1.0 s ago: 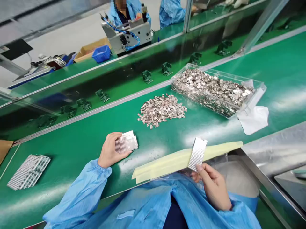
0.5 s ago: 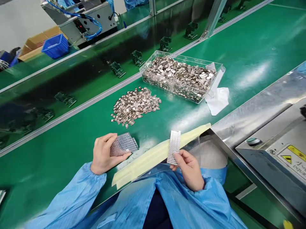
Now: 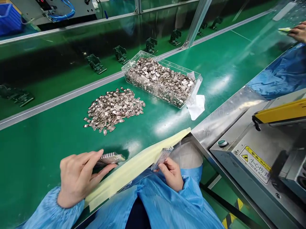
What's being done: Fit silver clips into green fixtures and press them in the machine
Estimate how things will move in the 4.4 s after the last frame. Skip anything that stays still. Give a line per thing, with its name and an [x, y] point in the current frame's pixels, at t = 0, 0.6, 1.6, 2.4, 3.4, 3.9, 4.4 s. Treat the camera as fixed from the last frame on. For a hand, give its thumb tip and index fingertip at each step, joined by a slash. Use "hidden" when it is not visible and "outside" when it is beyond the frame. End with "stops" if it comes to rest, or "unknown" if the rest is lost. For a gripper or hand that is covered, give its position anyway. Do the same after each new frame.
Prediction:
wide ribbed silver sheet: [110, 159] [123, 160] [134, 165] [143, 156] [150, 147] stops
narrow ribbed silver sheet: [162, 158] [160, 156] [160, 157] [157, 154] hidden hidden hidden
green plastic fixture: [17, 95] [17, 95] [17, 95] [17, 95] [17, 95] [30, 86] [58, 119]
left hand: [111, 161]/[105, 151] [127, 165]/[125, 148] [139, 167]/[143, 152] [143, 173]/[153, 147] [58, 124]/[49, 118] [51, 93]/[27, 83] [78, 123]/[65, 114]
right hand: [159, 163]/[155, 165] [159, 163]/[154, 164] [160, 164]/[155, 167] [157, 161]/[159, 149] [173, 148]/[175, 141] [135, 122]/[140, 123] [143, 103]/[142, 105]

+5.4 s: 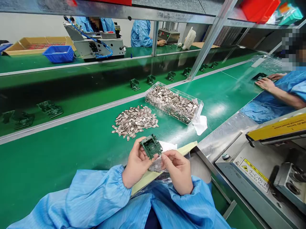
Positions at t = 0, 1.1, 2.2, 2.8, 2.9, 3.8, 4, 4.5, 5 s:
green plastic fixture: [152, 146] [155, 158] [164, 173] [171, 147] [173, 149] [169, 143] [168, 145] [176, 155] [180, 162]
left hand: [159, 154]/[148, 140] [156, 158]/[154, 150] [166, 175]/[164, 163] [174, 151]/[168, 141] [176, 152]/[171, 142] [173, 148]/[166, 138] [172, 148]/[165, 138] [173, 159]/[174, 147] [176, 166]/[179, 155]
right hand: [162, 154]/[162, 156] [158, 159]/[162, 158] [167, 174]/[171, 177] [179, 173]/[170, 177] [175, 173]/[167, 177] [170, 173]/[171, 181] [181, 171]/[180, 171] [178, 157]/[177, 158] [183, 172]/[192, 155]

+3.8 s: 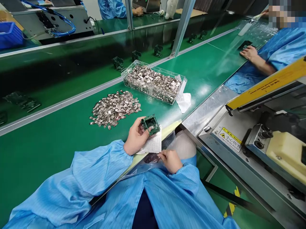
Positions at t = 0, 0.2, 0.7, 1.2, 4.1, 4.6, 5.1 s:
green plastic fixture: [151, 124] [149, 126] [157, 134] [161, 140] outside hidden hidden
green plastic fixture: hidden hidden hidden outside [205, 143] [117, 85] [97, 75]
left hand: [154, 128]/[148, 121] [151, 129]/[147, 121] [154, 138]/[154, 128] [157, 144]/[160, 134] [206, 147]/[216, 139] [112, 88]/[112, 74] [89, 79]/[74, 73]
right hand: [156, 152]/[159, 159] [166, 148]/[165, 149] [158, 136]/[157, 137] [163, 149]/[171, 132] unknown

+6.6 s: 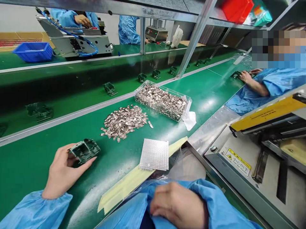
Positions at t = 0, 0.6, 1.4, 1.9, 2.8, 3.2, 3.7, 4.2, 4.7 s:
green plastic fixture: [85, 151] [164, 158] [165, 164] [164, 166] [163, 159] [163, 146] [164, 147] [168, 153] [172, 160]
left hand: [94, 156]/[81, 144] [167, 169]/[161, 150] [164, 168]/[163, 155] [162, 168]/[162, 158] [165, 160]/[163, 150] [167, 150]/[162, 141] [166, 150]/[163, 140] [164, 157]/[165, 146] [169, 162]/[170, 150]
right hand: [151, 204]/[149, 214] [178, 165]/[176, 167] [168, 164]/[168, 167] [169, 166]/[169, 170] [173, 167]/[166, 169] [167, 167]/[162, 176] [174, 164]/[172, 166] [169, 154]/[168, 155] [175, 159]/[177, 163]

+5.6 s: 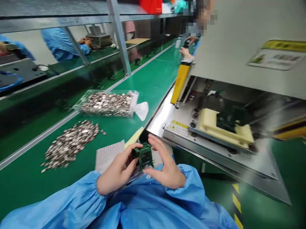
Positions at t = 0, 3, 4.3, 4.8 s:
green plastic fixture: [232, 119] [43, 113] [56, 108] [56, 108]
green plastic fixture: outside outside [12, 153] [52, 159]
left hand: [139, 158]/[144, 145] [49, 112]/[34, 110] [65, 153]/[57, 144] [87, 162]/[82, 149]
right hand: [145, 166]/[148, 141] [110, 130]/[110, 129] [77, 138]/[80, 139] [91, 156]/[91, 159]

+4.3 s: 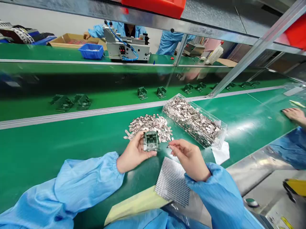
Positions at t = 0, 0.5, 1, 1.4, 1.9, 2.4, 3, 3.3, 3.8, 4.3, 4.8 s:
green plastic fixture: [151, 141] [171, 173] [170, 175] [171, 178] [186, 198] [191, 176] [190, 173] [192, 178] [192, 178] stops
left hand: [157, 154]/[150, 135] [173, 184]/[171, 163] [166, 176]/[168, 164] [171, 179]/[171, 168] [186, 199]/[186, 184] [198, 185]/[189, 166] [195, 180]/[188, 164] [193, 181]/[190, 167] [189, 181]/[190, 168] [193, 183]/[190, 168] [188, 184]/[189, 170]
right hand: [170, 147]/[168, 146] [175, 177]/[174, 180] [173, 176]/[173, 181] [171, 181]/[175, 182] [194, 201]/[194, 203] [188, 202]/[179, 208] [197, 208]/[190, 205] [207, 197]/[202, 191] [193, 179]/[191, 180] [194, 179]/[188, 178] [200, 184]/[201, 179]

